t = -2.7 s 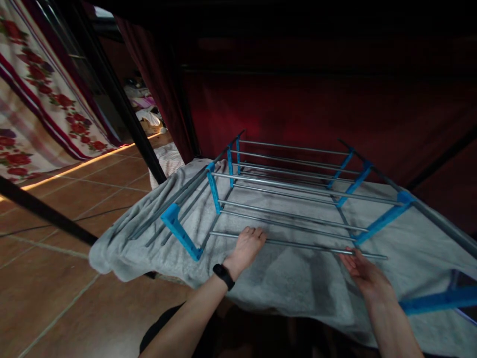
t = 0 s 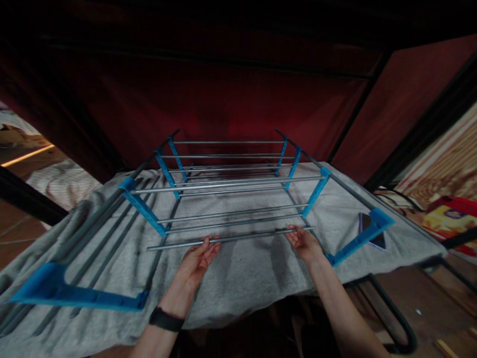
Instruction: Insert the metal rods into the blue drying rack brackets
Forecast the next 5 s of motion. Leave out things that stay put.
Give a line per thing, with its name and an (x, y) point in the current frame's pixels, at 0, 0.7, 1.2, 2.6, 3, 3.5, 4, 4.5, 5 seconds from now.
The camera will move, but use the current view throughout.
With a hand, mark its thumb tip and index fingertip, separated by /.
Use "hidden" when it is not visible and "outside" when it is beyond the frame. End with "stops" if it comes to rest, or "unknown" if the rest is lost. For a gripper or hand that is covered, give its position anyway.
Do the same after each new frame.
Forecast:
silver metal rod: (237, 237) (226, 239) (224, 239) (215, 228) (191, 221) (190, 150) (239, 220) (228, 238) (225, 238)
left hand: (210, 243)/(211, 239) (214, 243)/(214, 241) (221, 240)/(219, 241) (238, 229)/(236, 227) (238, 228)/(236, 221) (223, 228)/(222, 217) (209, 234)/(217, 228) (206, 244)/(217, 239) (206, 244)/(214, 241)
right hand: (294, 228)/(296, 226) (303, 230)/(305, 226) (303, 230)/(306, 226) (298, 233)/(300, 230) (275, 235)/(273, 234) (258, 244)/(256, 242) (267, 237)/(265, 234) (274, 233)/(274, 228) (292, 226)/(291, 223)

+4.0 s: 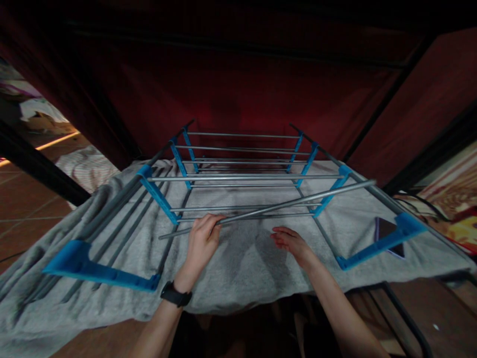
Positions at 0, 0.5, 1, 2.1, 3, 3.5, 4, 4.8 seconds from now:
silver metal rod: (250, 214) (237, 231) (234, 230) (257, 229) (252, 232) (261, 239) (249, 243) (260, 245)
left hand: (220, 225)/(227, 220) (216, 235)/(226, 231) (215, 235)/(223, 233) (188, 236)/(189, 231) (180, 232)/(180, 232) (197, 242)/(196, 239) (208, 244)/(204, 246) (209, 249)/(205, 250)
right hand: (276, 233)/(274, 231) (284, 230)/(284, 225) (303, 224)/(302, 221) (322, 227)/(323, 224) (322, 233)/(325, 230) (320, 236)/(322, 234) (307, 239)/(309, 235) (309, 240)/(311, 237)

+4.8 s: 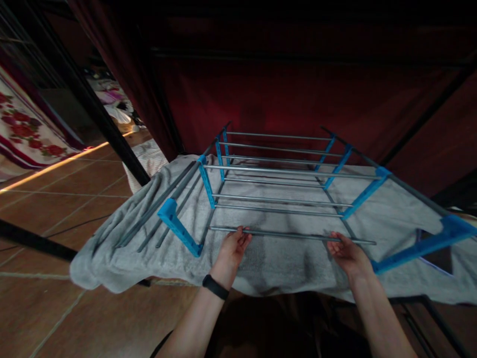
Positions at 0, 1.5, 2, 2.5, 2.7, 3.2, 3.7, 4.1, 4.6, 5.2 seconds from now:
silver metal rod: (287, 235) (286, 235) (276, 233) (283, 234) (284, 234) (277, 232) (286, 234) (285, 233) (286, 233) (288, 236)
left hand: (242, 231)/(240, 230) (247, 232)/(246, 231) (235, 228)/(236, 228) (225, 228)/(228, 227) (218, 227)/(224, 226) (212, 224)/(217, 222) (209, 225)/(212, 222) (207, 224)/(212, 223) (209, 223)/(214, 223) (224, 225)/(228, 225)
right hand: (336, 239)/(339, 236) (335, 237)/(337, 235) (338, 240)/(339, 235) (343, 238)/(350, 238) (346, 240)/(350, 239) (349, 242)/(351, 238) (354, 242)/(356, 240) (358, 247)/(355, 239) (352, 242)/(354, 239) (345, 240)/(347, 237)

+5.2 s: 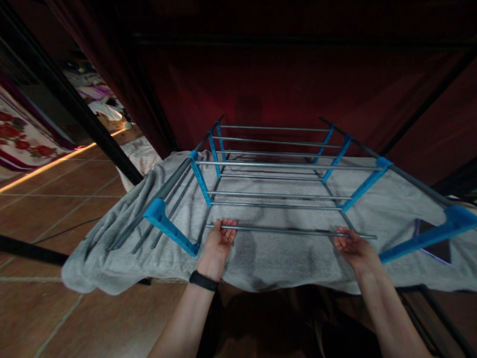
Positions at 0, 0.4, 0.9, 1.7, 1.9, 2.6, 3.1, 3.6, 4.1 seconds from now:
silver metal rod: (286, 231) (284, 230) (279, 230) (276, 231) (276, 231) (273, 231) stops
left hand: (220, 222)/(224, 222) (240, 226)/(238, 223) (250, 230)/(248, 225) (262, 234)/(260, 230) (262, 234)/(260, 230) (258, 230)/(257, 232) (257, 228)/(255, 230) unknown
right hand: (343, 233)/(346, 230) (333, 233)/(335, 228) (322, 234)/(323, 228) (311, 234)/(314, 231) (310, 234)/(313, 232) (321, 234)/(322, 229) (333, 233)/(335, 230) (326, 233)/(329, 231) (315, 234)/(317, 232)

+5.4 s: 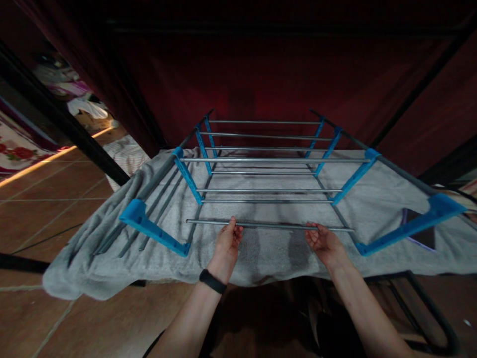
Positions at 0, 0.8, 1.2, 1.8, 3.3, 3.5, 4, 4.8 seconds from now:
silver metal rod: (270, 225) (272, 226) (272, 225) (270, 224) (279, 224) (282, 224) (279, 223) (275, 223)
left hand: (236, 216)/(234, 224) (234, 221)/(233, 224) (232, 222)/(233, 222) (230, 219)/(232, 224) (215, 222)/(217, 220) (214, 222)/(212, 218) (204, 220)/(202, 217) (207, 220)/(207, 218)
right hand: (314, 228)/(316, 225) (315, 227)/(317, 224) (317, 227)/(317, 224) (316, 227)/(316, 224) (337, 227)/(338, 223) (344, 227)/(344, 223) (348, 230)/(347, 222) (347, 226)/(347, 224)

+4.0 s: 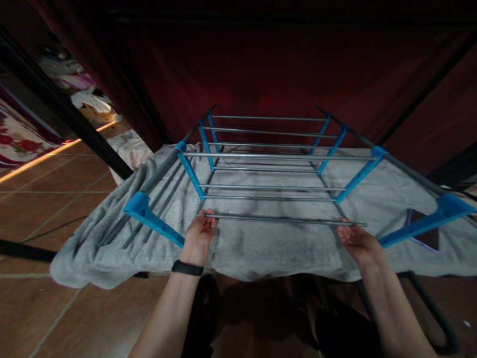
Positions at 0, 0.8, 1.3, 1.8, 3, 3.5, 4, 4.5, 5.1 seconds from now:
silver metal rod: (281, 220) (276, 219) (273, 219) (265, 219) (260, 213) (259, 203) (264, 203) (267, 197) (264, 134)
left hand: (206, 215)/(204, 212) (209, 215)/(209, 213) (222, 216)/(222, 214) (237, 218)/(237, 215) (255, 212)/(256, 211) (272, 203)/(268, 203) (284, 207)/(280, 208) (297, 209)/(294, 206) (278, 191)/(275, 182)
right hand: (350, 229)/(350, 221) (350, 224)/(349, 223) (345, 221)/(347, 224) (333, 223)/(336, 222) (331, 218)/(335, 220) (335, 231)/(340, 229) (338, 229)/(346, 227) (334, 230)/(339, 228) (299, 225)/(296, 221)

